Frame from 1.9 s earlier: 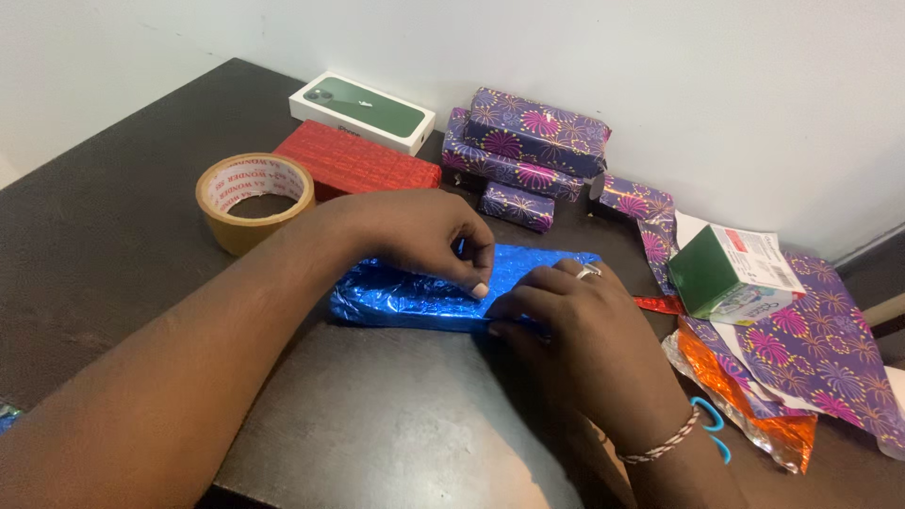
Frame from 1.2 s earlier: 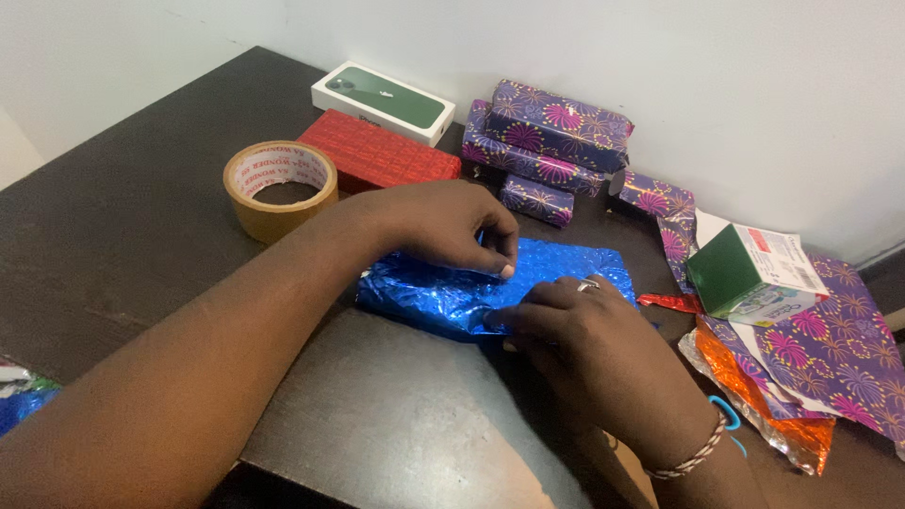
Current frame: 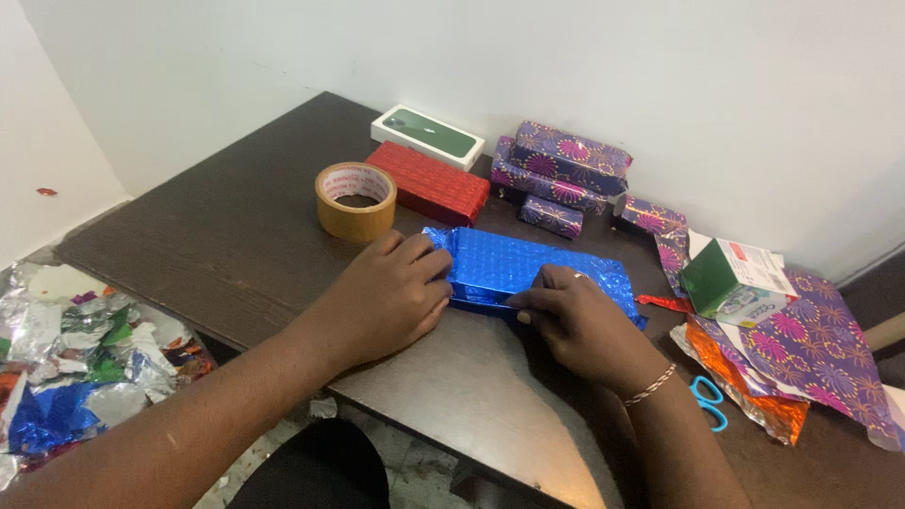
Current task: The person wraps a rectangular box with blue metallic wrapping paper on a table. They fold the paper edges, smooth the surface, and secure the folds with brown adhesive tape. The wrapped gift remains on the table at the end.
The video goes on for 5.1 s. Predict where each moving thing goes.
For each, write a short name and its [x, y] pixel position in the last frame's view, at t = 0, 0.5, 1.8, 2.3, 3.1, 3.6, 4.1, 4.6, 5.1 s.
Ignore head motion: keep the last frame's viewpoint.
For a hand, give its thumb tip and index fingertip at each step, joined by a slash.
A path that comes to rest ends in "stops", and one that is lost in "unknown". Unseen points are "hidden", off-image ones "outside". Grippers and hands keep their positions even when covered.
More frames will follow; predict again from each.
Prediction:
left hand: [445, 310]/[436, 297] [409, 290]/[395, 273] [460, 316]/[452, 302] [395, 269]/[382, 258] [486, 311]/[476, 297] [483, 305]/[473, 298] stops
right hand: [528, 323]/[510, 306] [521, 317]/[510, 305] [523, 317]/[510, 305] [523, 313]/[509, 303] [533, 322]/[509, 302] [582, 334]/[582, 315] [585, 339]/[606, 304] [596, 331]/[600, 313] [596, 337]/[612, 334]

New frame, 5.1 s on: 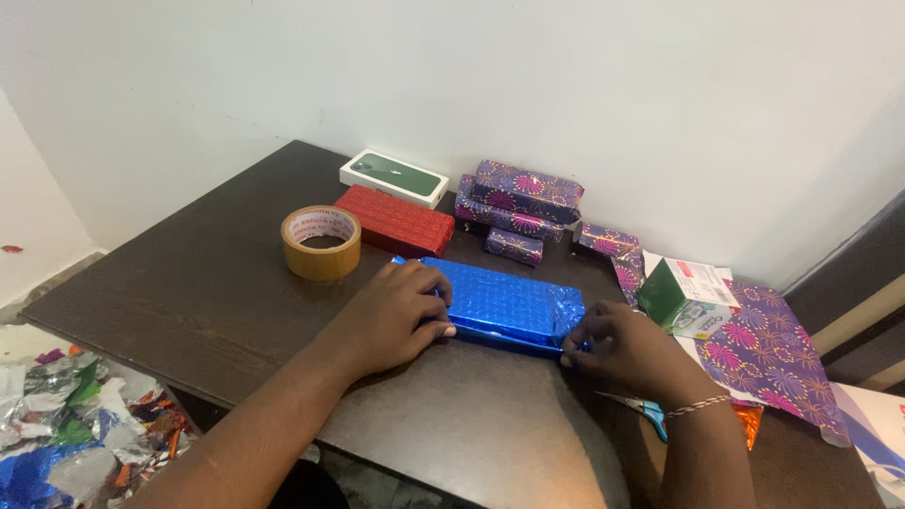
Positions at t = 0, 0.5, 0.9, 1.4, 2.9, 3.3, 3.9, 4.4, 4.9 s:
box wrapped in blue metallic paper: [495, 307] [500, 307] [482, 302] [489, 302] [503, 279] [513, 282] [530, 283] [530, 281] [513, 277]
green and white carton: [687, 297] [687, 297] [687, 297] [687, 297] [687, 297] [687, 297] [672, 307] [680, 298] [692, 292]
left hand: [453, 335]/[440, 327] [451, 337]/[435, 330] [451, 337]/[440, 328] [452, 333]/[444, 321] [403, 178]/[376, 193] [525, 253]/[511, 248] [532, 250]/[521, 244] [528, 247]/[512, 241] [516, 244]/[510, 240]
right hand: [563, 359]/[577, 354] [570, 340]/[593, 337] [516, 344]/[530, 303] [499, 332]/[497, 305] [529, 271]/[535, 267] [533, 265]/[539, 267] [623, 260]/[626, 278] [652, 260]/[651, 264] [492, 284]/[532, 218]

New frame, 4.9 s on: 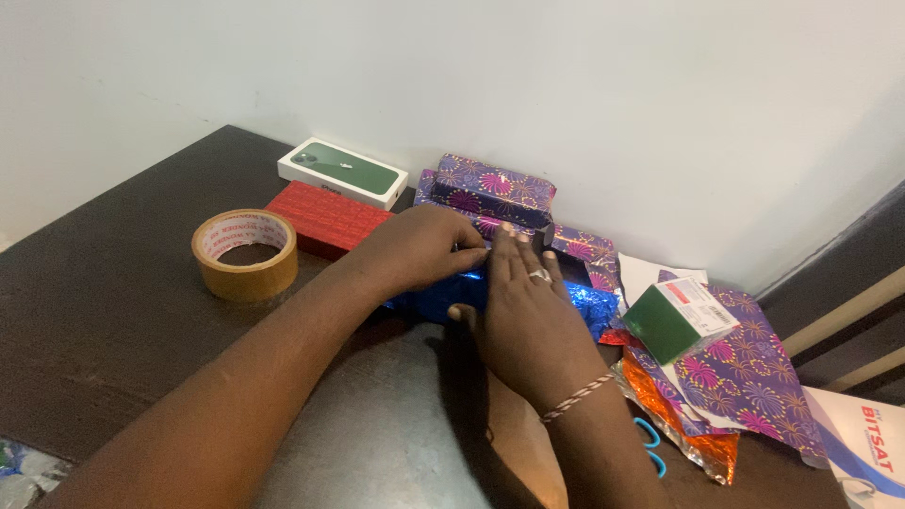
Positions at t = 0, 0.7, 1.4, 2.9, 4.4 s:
left hand: [484, 258]/[477, 252] [410, 212]/[384, 216] [450, 288]/[467, 242] [393, 324]/[390, 283] [475, 296]/[486, 255]
right hand: [456, 308]/[502, 230] [498, 309]/[502, 255] [517, 297]/[502, 265] [568, 287]/[540, 261] [521, 293]/[502, 256]

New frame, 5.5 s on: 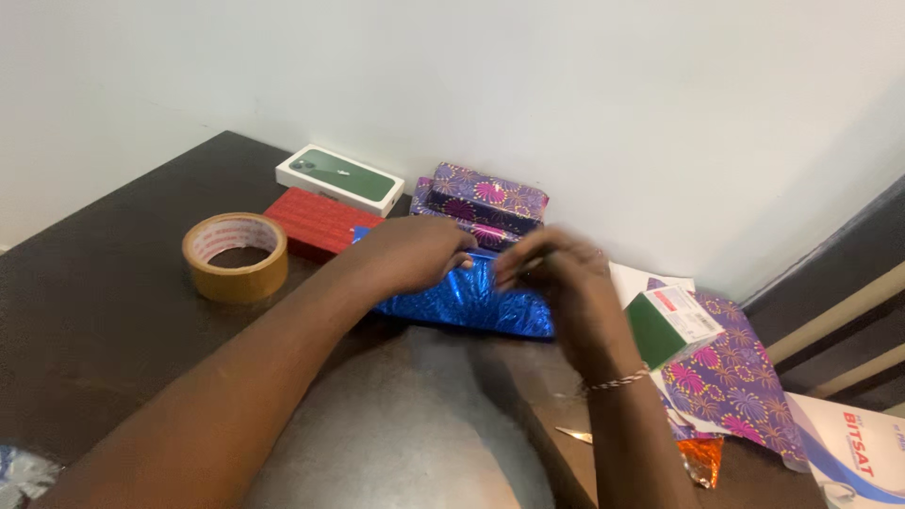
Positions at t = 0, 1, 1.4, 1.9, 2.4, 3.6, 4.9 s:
box wrapped in blue metallic paper: [464, 294] [468, 284] [461, 307] [445, 350] stops
left hand: [464, 261]/[467, 252] [466, 272]/[477, 249] [448, 326]/[463, 285] [416, 377]/[422, 363] [408, 386]/[403, 378] [278, 326]/[275, 313] [385, 350]/[372, 332]
right hand: [525, 261]/[505, 250] [498, 285]/[500, 244] [496, 333]/[498, 293] [465, 408]/[469, 375] [473, 409]/[480, 391] [480, 397]/[487, 388] [481, 393]/[487, 385]

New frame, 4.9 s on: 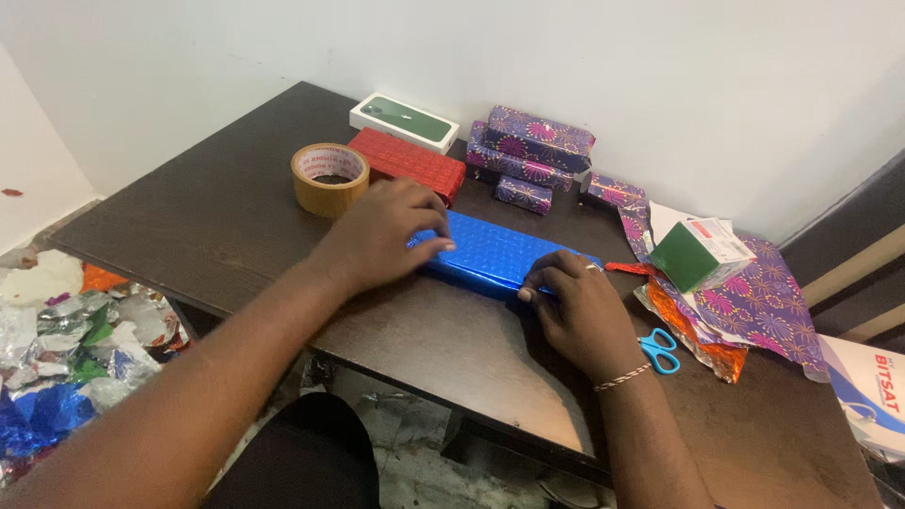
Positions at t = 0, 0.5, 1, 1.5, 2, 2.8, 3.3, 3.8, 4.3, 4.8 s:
box wrapped in blue metallic paper: [495, 257] [501, 254] [503, 254] [502, 259] [504, 253] [492, 255] [501, 248] [509, 256] [522, 254] [505, 241]
roll of brown tape: [330, 180] [330, 180] [330, 180] [330, 180] [330, 180] [330, 180] [336, 189] [531, 203] [521, 212] [525, 215]
left hand: [449, 253]/[438, 241] [503, 289]/[505, 279] [503, 278]/[501, 274] [505, 281]/[500, 275] [503, 283]/[497, 274] [306, 201]/[300, 187] [336, 229]/[329, 176] [517, 234]/[506, 211] [515, 225]/[509, 214] [523, 239]/[525, 215]
right hand: [526, 296]/[532, 290] [527, 296]/[531, 289] [521, 296]/[531, 288] [584, 289]/[590, 282] [523, 292]/[516, 275] [526, 288]/[523, 275] [525, 282]/[525, 270] [524, 285]/[522, 273] [521, 284]/[520, 274] [525, 273]/[582, 207]

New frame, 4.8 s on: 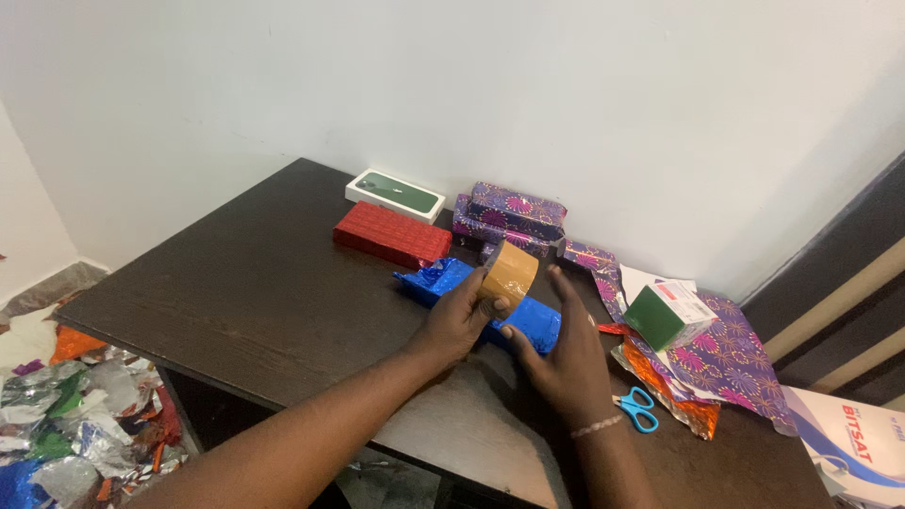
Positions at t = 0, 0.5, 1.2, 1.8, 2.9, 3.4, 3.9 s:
roll of brown tape: [506, 279] [513, 282] [520, 290] [525, 288] [531, 299] stops
left hand: [504, 301]/[506, 277] [504, 294]/[507, 274] [516, 317]/[522, 301] [514, 311]/[518, 300] [517, 324]/[517, 312] stops
right hand: [507, 331]/[554, 272] [502, 325]/[535, 259] [514, 323]/[557, 257] [521, 331]/[556, 261] [562, 297]/[571, 294] [537, 317]/[567, 298] [535, 319]/[571, 299]

